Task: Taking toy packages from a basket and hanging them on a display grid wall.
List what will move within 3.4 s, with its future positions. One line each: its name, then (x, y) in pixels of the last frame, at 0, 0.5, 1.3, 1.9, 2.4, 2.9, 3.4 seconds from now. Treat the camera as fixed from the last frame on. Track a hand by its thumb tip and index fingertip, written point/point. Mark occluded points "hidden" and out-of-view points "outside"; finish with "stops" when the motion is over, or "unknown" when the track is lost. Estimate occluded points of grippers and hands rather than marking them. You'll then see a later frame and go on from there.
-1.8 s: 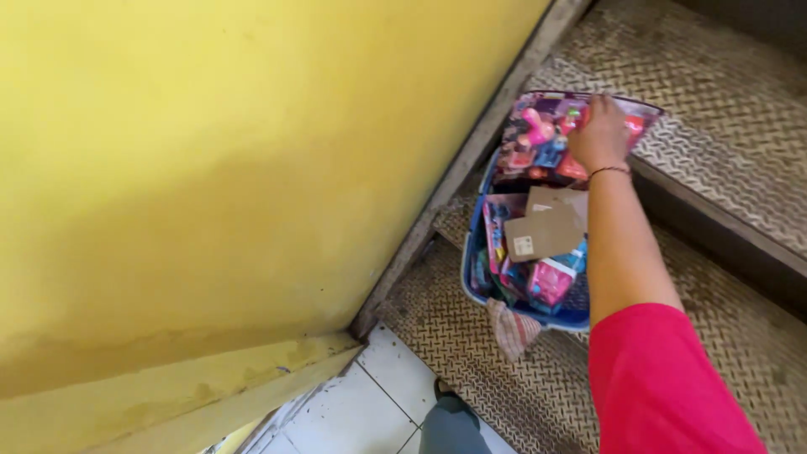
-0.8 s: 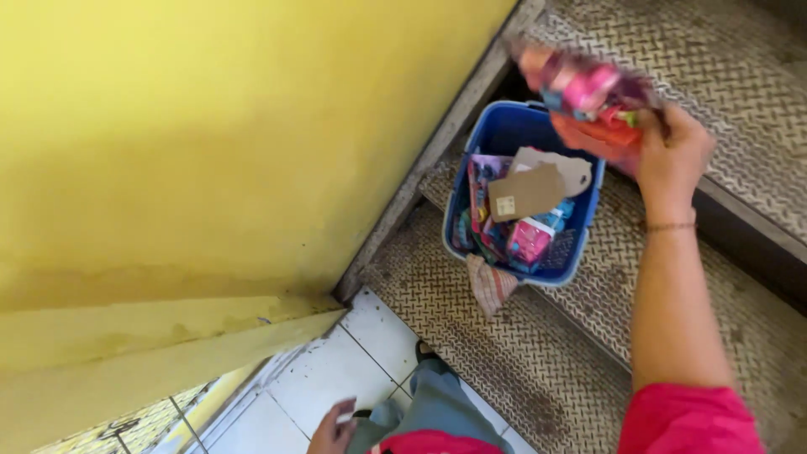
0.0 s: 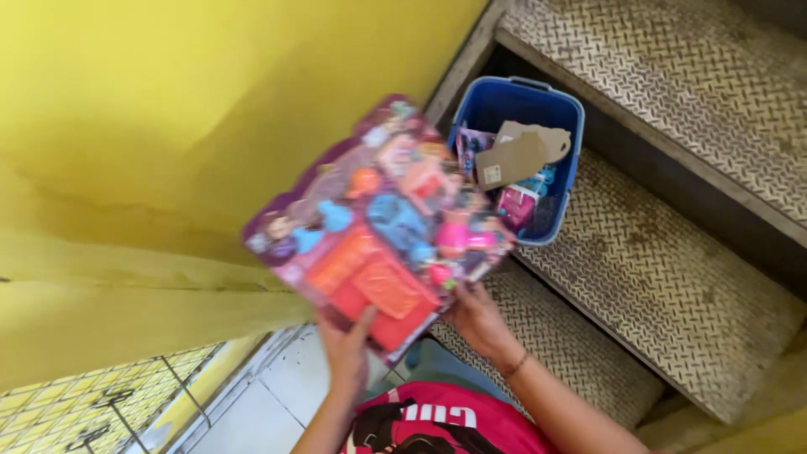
purple cash register toy package: (378, 233) (308, 303) (334, 334) (333, 350) (336, 341) (342, 343) (329, 318)
green mermaid doll package: (437, 223) (437, 223) (437, 223) (437, 223) (452, 147) (457, 130) (449, 109)
pair of pink mini doll packages: (473, 151) (473, 151) (473, 151) (481, 108) (481, 109) (481, 109) hidden
pink and blue toy bag with cardboard header: (518, 183) (518, 183) (512, 116) (515, 136) stops
left hand: (373, 313)/(325, 282) (326, 366)/(274, 352) (350, 395)/(304, 379) (355, 414)/(312, 389) (355, 400)/(311, 385) (358, 399)/(313, 388) (345, 374)/(307, 364)
right hand: (461, 285)/(451, 273) (500, 195)/(543, 176) (522, 147)/(552, 130) (503, 142)/(503, 128) (454, 168)/(461, 167) (469, 150)/(474, 153) (518, 96)/(508, 96)

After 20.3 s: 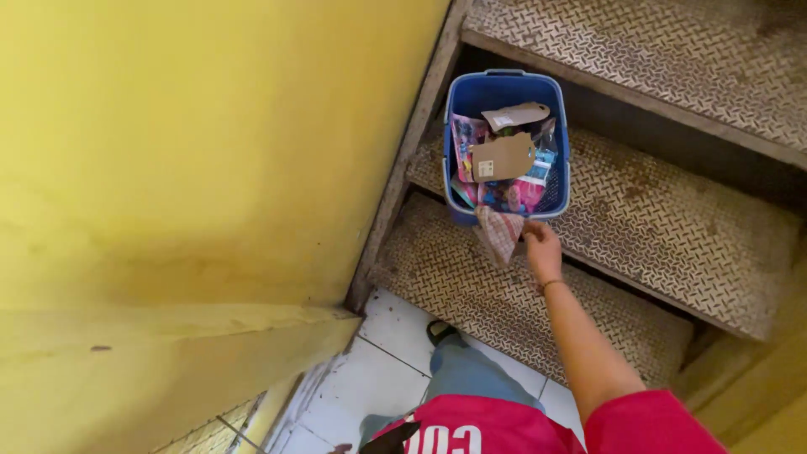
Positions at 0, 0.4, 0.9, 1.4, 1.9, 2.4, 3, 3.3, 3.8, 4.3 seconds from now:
pair of pink mini doll packages: (469, 149) (469, 149) (469, 149) (469, 149) (469, 149) (508, 132) (514, 115) (539, 96) (570, 112) (513, 214)
pink and blue toy bag with cardboard header: (518, 169) (518, 169) (568, 146) (580, 144) stops
left hand: (347, 431)/(343, 414) (437, 412)/(433, 391) outside/(428, 445) outside outside outside outside/(456, 453) (454, 438)/(443, 418) (497, 282)/(479, 260) (471, 260)/(490, 260)
right hand: (524, 234)/(522, 224) (531, 178)/(529, 174) (579, 136)/(587, 124) (510, 206)/(509, 202) (525, 195)/(530, 198) (502, 169)/(509, 170) (513, 145)/(519, 142) (566, 95)/(569, 93) (570, 154)/(579, 148) (493, 297)/(494, 287)

